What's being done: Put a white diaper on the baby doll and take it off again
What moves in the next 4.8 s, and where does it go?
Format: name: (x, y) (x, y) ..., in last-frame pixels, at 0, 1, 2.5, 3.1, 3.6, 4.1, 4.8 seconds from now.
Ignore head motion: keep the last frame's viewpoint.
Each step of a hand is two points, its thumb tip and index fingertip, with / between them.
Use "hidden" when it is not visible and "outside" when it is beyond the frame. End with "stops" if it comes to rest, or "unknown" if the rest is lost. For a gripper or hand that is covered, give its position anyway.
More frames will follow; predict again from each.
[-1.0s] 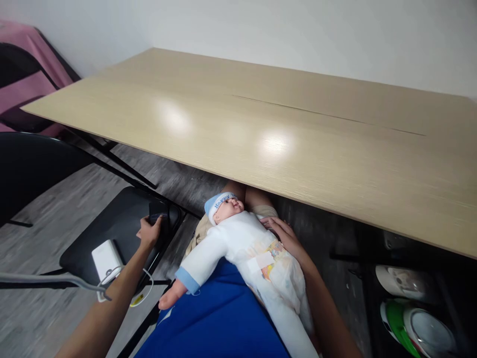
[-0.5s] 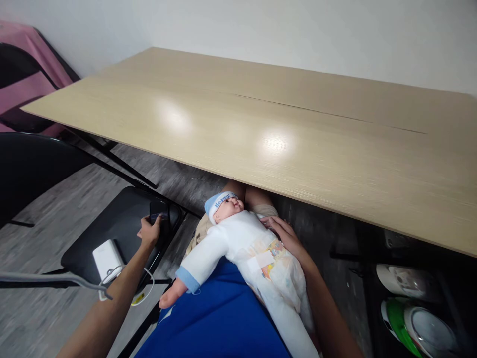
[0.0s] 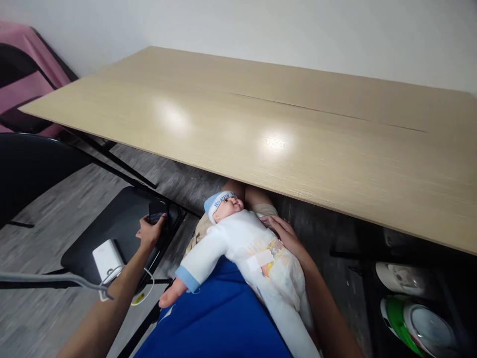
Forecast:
black smartphone: (157, 211) (153, 232) stops
left hand: (163, 214)/(149, 215) (167, 220)/(169, 214) unknown
right hand: (268, 215)/(260, 220) (269, 216)/(260, 220) (270, 216)/(261, 220) (270, 218)/(261, 221) (283, 224)/(272, 224) (280, 234)/(280, 238) (270, 233)/(262, 234)

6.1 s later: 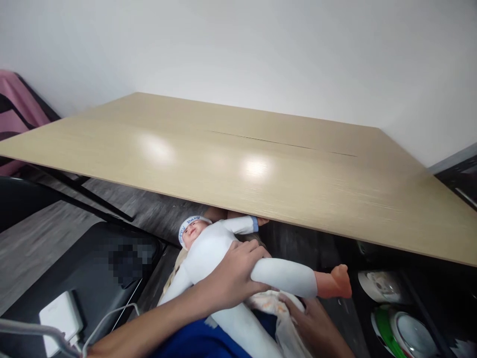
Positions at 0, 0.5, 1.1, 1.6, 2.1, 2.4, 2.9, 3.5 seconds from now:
baby doll in white outfit: (212, 257) (211, 263) (213, 266) (202, 276) (216, 294) (266, 235) (257, 199) (257, 148)
white diaper: (279, 313) (243, 234) (245, 223) (245, 223) (245, 223) (245, 223) hidden hidden
left hand: (274, 285)/(270, 265) (259, 320)/(265, 294) (263, 321)/(269, 303) (177, 321)/(179, 304) (181, 313)/(186, 275) (221, 210)/(220, 199) (217, 187)/(212, 177) (232, 140)/(221, 137)
right hand: (280, 291)/(279, 289) (252, 239)/(257, 236) (252, 251)/(262, 226) (215, 241)/(215, 232) (281, 254)/(269, 234) (312, 213)/(317, 210) (299, 203)/(302, 196) (282, 155)/(288, 157)

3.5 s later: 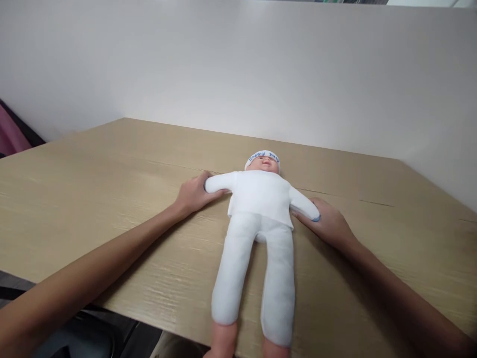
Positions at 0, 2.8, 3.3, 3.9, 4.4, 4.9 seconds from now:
baby doll in white outfit: (261, 204) (274, 201) (274, 201) (274, 201) (274, 201) (273, 186)
white diaper: hidden outside outside outside (249, 348) (254, 329)

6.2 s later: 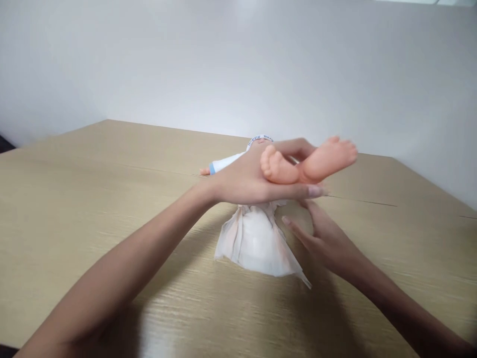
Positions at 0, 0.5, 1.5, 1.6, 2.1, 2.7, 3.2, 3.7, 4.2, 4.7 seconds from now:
baby doll in white outfit: (261, 164) (267, 179) (264, 177) (265, 189) stops
white diaper: (257, 237) (257, 237) (257, 237) (260, 234) (270, 190) (268, 209) (267, 214) stops
left hand: (325, 196)/(319, 177) (249, 253)/(268, 228) (234, 267)/(244, 245) (234, 255)/(242, 243) (254, 160)/(251, 166) (256, 178)/(249, 188) (283, 176)/(277, 176) (304, 217)/(293, 198) (298, 215)/(293, 193) (281, 192)/(281, 181)

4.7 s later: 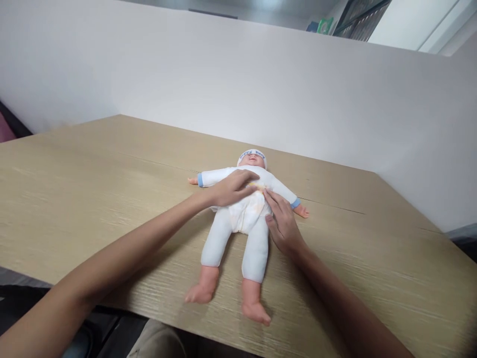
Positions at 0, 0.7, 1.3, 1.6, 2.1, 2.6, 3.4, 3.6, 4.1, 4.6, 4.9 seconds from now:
left hand: (257, 188)/(261, 180) (211, 202)/(200, 203) (243, 175)/(233, 188) (237, 176)/(233, 178) (228, 184)/(228, 183) (235, 232)/(227, 225) (235, 227)/(229, 227) (235, 228)/(225, 226) (233, 220)/(225, 209) (233, 211)/(229, 219) (237, 217)/(231, 220)
right hand: (266, 213)/(262, 190) (233, 188)/(233, 183) (229, 185)/(234, 174) (239, 181)/(238, 172) (252, 190)/(240, 184) (249, 238)/(252, 231) (241, 240)/(244, 228) (239, 237)/(246, 228) (252, 229)/(261, 226) (248, 229)/(252, 230) (249, 228)/(255, 232)

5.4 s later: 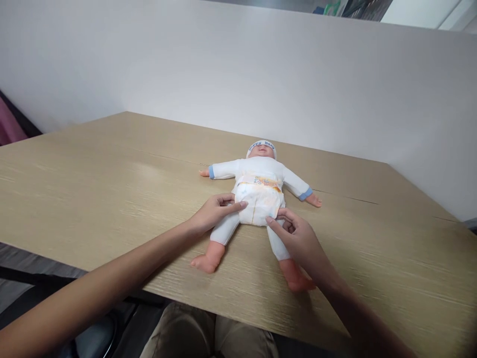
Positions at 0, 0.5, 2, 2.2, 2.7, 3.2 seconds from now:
baby doll in white outfit: (259, 180) (259, 180) outside outside outside outside
white diaper: (258, 202) (260, 200) outside outside outside outside
left hand: (249, 202)/(246, 207) (232, 194)/(233, 192) outside outside outside unknown
right hand: (266, 217)/(269, 219) (294, 220)/(285, 212) outside outside outside outside

